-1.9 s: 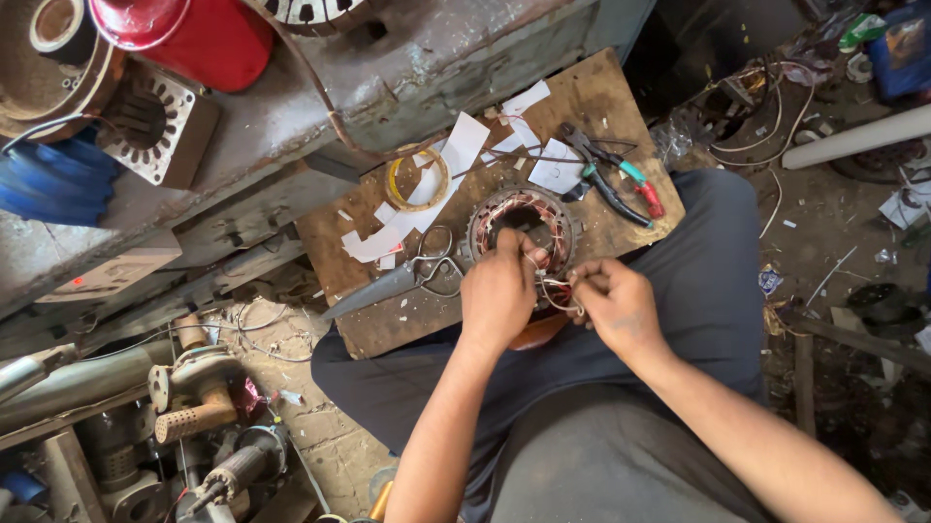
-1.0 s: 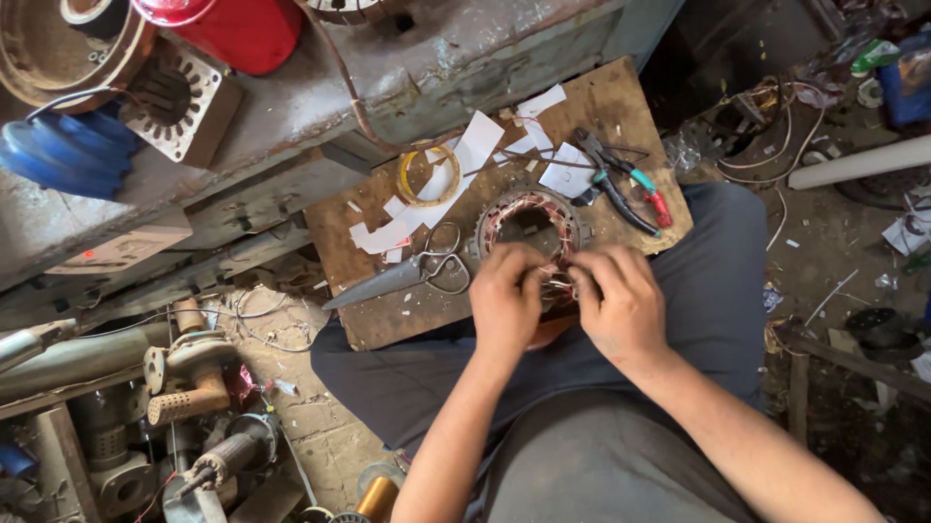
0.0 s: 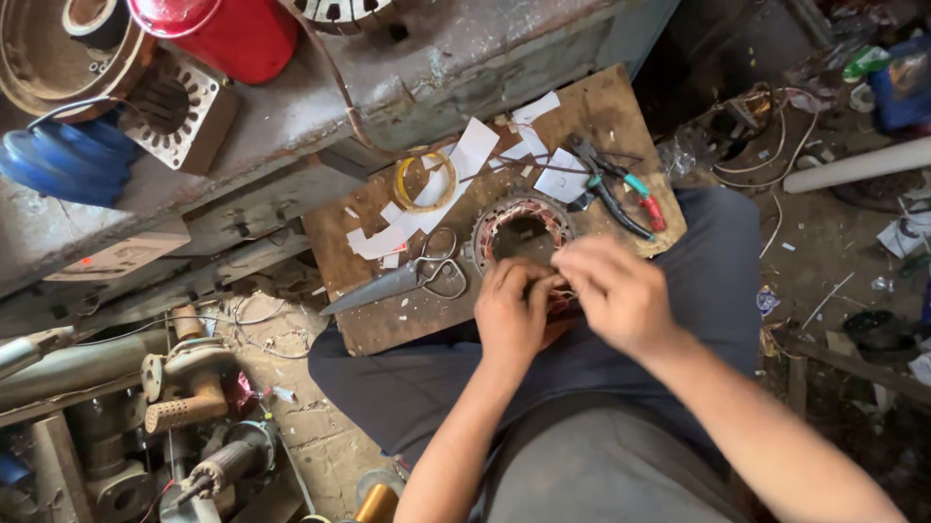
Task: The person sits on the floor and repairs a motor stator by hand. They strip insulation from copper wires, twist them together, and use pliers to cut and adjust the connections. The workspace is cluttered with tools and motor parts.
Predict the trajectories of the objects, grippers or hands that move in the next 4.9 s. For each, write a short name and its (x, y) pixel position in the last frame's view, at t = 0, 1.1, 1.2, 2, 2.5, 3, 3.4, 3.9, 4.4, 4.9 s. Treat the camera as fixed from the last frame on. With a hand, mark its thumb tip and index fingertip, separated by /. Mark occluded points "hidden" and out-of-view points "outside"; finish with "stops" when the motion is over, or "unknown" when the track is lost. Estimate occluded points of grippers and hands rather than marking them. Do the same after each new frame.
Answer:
white lacing string: (560, 292) (549, 290) (548, 291) (539, 294) (546, 298) (535, 287) (532, 290) (528, 295) (544, 304) (538, 342)
left hand: (551, 279)/(541, 275) (536, 264)/(531, 254) (538, 261)/(532, 256) (528, 296)/(522, 304) (529, 355)/(518, 339) (549, 288)/(528, 285) (543, 281)/(526, 277) (557, 282)/(539, 267) (560, 275)/(544, 262) (556, 274)/(543, 274)
right hand: (566, 265)/(560, 253) (569, 279)/(557, 277) (568, 281)/(556, 279) (558, 297)/(558, 287) (559, 321)/(558, 322) (545, 261)/(535, 277) (519, 249)/(520, 281) (536, 306)/(527, 320) (561, 316)/(553, 332) (531, 324)/(533, 348)

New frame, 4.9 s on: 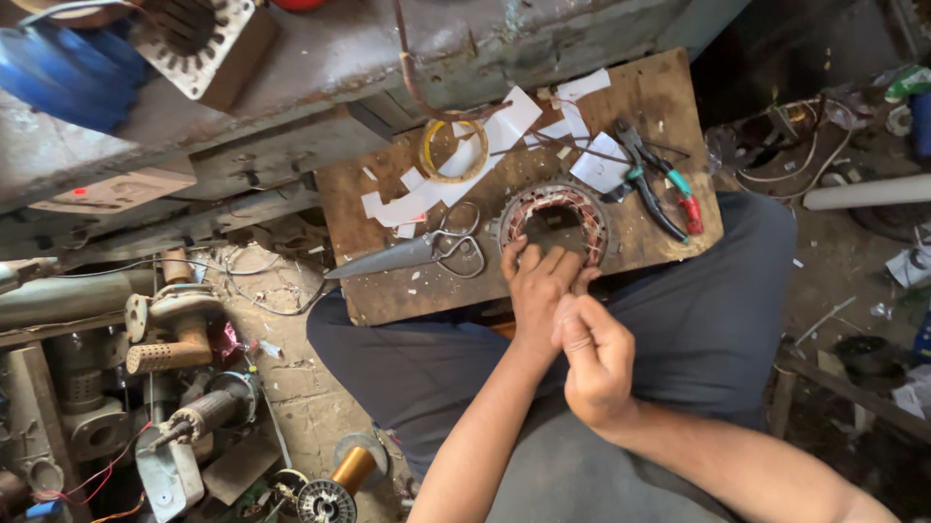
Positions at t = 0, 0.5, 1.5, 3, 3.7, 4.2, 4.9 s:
white lacing string: (573, 334) (599, 330) (583, 308) (572, 290) (573, 292) (571, 287) (566, 284)
left hand: (594, 266)/(581, 265) (586, 280)/(580, 267) (561, 302)/(560, 302) (566, 313)/(563, 305) (557, 311)/(559, 307) (556, 308)/(557, 306) (552, 309)/(555, 301)
right hand: (570, 315)/(566, 339) (616, 363)/(620, 366) (611, 305)/(605, 292) (596, 291)/(610, 296) (581, 316)/(587, 319) (585, 294)/(585, 291) (592, 277)/(598, 269)

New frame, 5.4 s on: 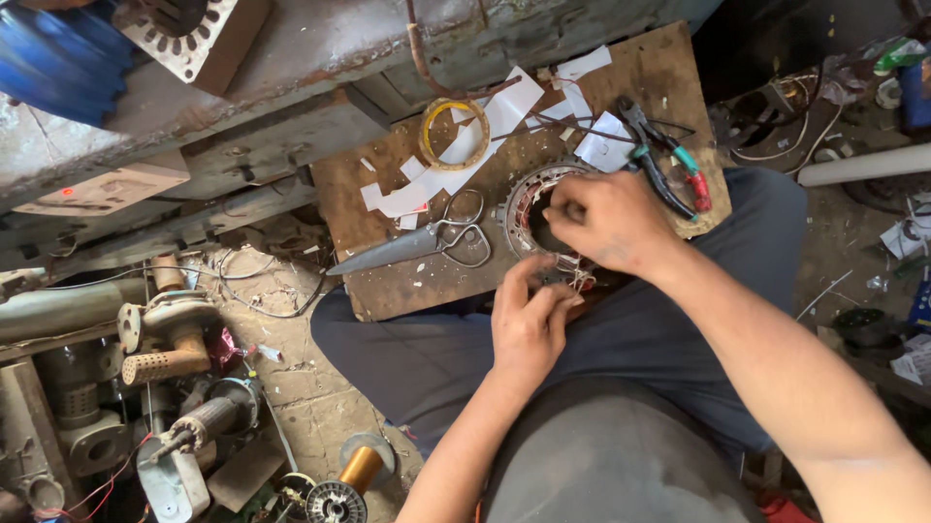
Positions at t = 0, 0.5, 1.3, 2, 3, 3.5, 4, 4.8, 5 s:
white lacing string: (577, 273) (575, 268) (578, 274) (573, 264) (584, 303) (578, 303) (579, 287) (592, 285) (595, 279)
left hand: (572, 298)/(567, 293) (579, 303)/(570, 297) (571, 243)/(557, 225) (527, 240)/(521, 245) (492, 312)/(501, 310) (570, 294)/(580, 285) (577, 304)/(576, 290) (580, 277)/(572, 214) (586, 266)/(568, 207)
right hand: (546, 215)/(558, 205) (582, 264)/(587, 240) (583, 259)/(595, 244) (582, 261)/(578, 225) (595, 340)/(596, 334) (585, 338)/(589, 330) (583, 309)/(589, 289) (609, 282)/(599, 293) (609, 274)/(605, 286)

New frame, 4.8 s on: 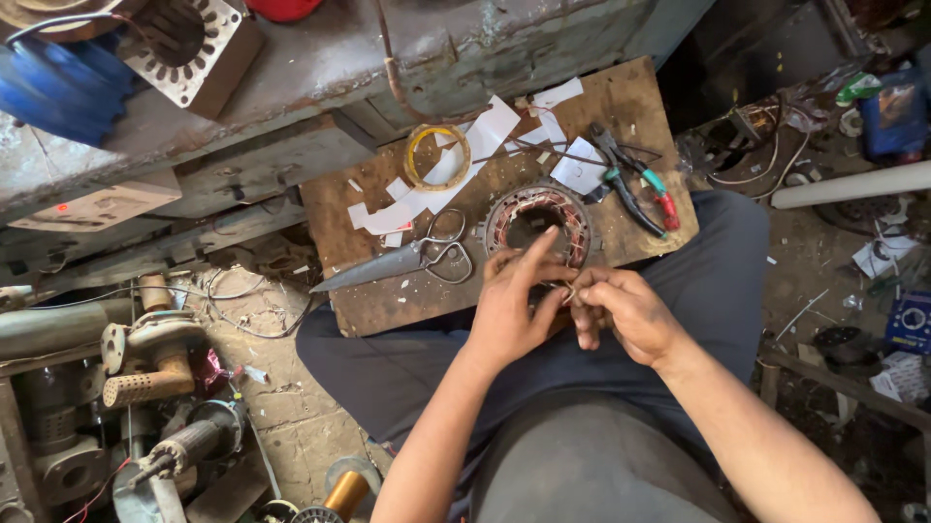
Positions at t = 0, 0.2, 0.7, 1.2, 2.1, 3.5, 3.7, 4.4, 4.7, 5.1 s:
pliers with red and green handles: (631, 179) (631, 179) (631, 179) (618, 170) (606, 293) (652, 283) (661, 244) (634, 219) stops
white lacing string: (569, 293) (572, 288) (573, 288) (566, 273) (571, 273) (562, 274) (555, 284) stops
left hand: (558, 287)/(547, 226) (563, 276)/(543, 220) (565, 282)/(570, 268) (558, 260)/(556, 256) (559, 251)/(561, 251) (546, 251)/(547, 242) (538, 252)/(540, 242) (541, 257)/(538, 255) (543, 268)/(537, 245) (536, 281)/(533, 250)
right hand: (586, 292)/(577, 302) (586, 284)/(582, 295) (589, 283)/(582, 295) (610, 201)/(635, 184) (610, 324)/(598, 304) (649, 319)/(634, 302) (661, 279)/(659, 256) (565, 288)/(567, 277) (568, 278)/(566, 272) (567, 278)/(567, 277)

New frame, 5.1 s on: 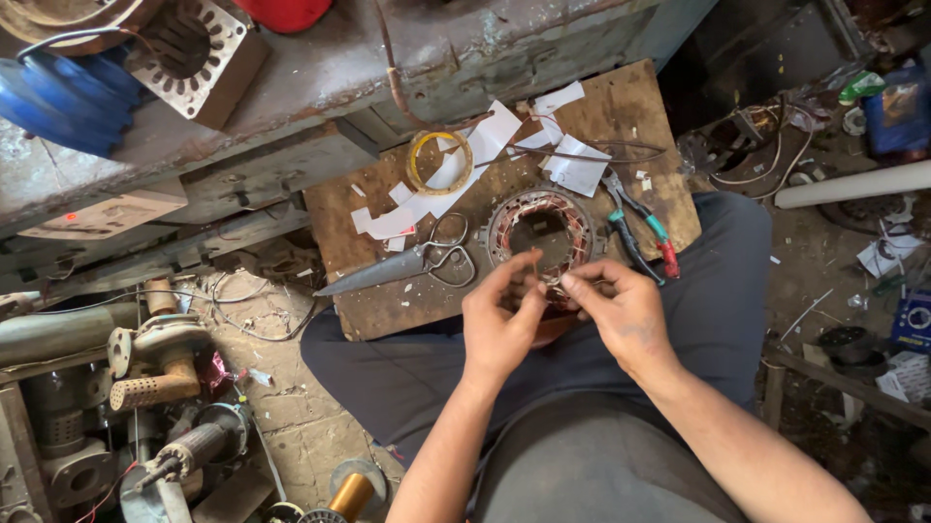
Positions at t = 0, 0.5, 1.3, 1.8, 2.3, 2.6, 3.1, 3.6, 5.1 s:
white lacing string: (556, 288) (559, 291) (566, 298) (565, 301) (584, 283) (589, 278) (569, 302) (572, 272) (554, 282)
left hand: (539, 285)/(536, 254) (541, 304)/(536, 273) (551, 294)/(555, 294) (573, 319)/(567, 321) (564, 287)/(572, 268) (552, 266)/(544, 261) (543, 273)/(538, 265) (554, 250)/(549, 239) (551, 270)/(544, 266)
right hand: (570, 281)/(569, 280) (579, 303)/(570, 304) (572, 319)/(570, 311) (573, 319)/(582, 280) (600, 292)/(608, 285) (641, 273)/(652, 256) (587, 319)/(592, 311) (562, 317)/(570, 314) (541, 314)/(535, 297)

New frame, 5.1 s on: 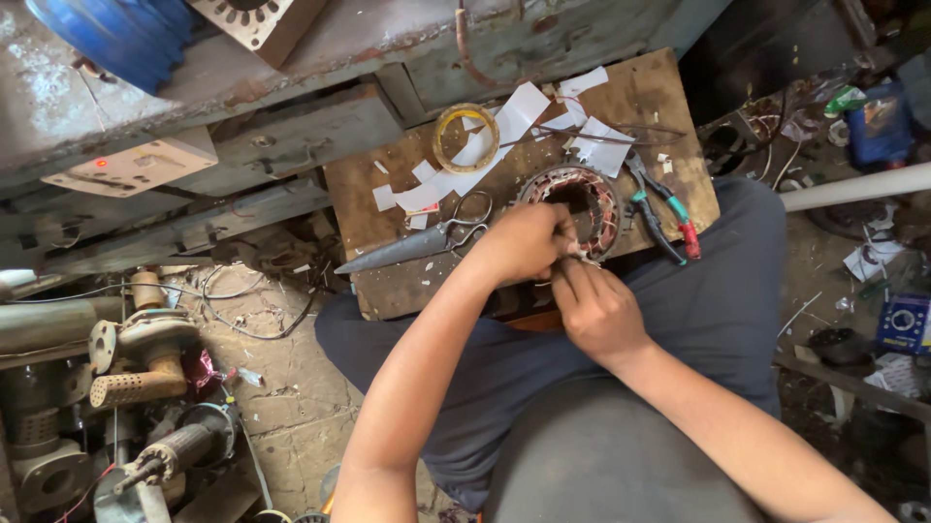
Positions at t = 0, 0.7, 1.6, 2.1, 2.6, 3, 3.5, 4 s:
white lacing string: (577, 257) (580, 263) (588, 261) (588, 254) (593, 252) (593, 248) (554, 215) (550, 222)
left hand: (574, 246)/(566, 244) (569, 257)/(567, 250) (567, 258)/(573, 254) (557, 243)/(576, 226) (571, 211)/(547, 202) (598, 198)/(581, 161) (601, 269)/(578, 248) (524, 244)/(521, 244)
right hand: (565, 288)/(560, 271) (595, 250)/(596, 230) (592, 244)/(591, 228) (603, 248)/(602, 236) (601, 249)/(595, 233) (590, 234)/(589, 217) (565, 207)/(569, 209) (564, 215)/(564, 215)

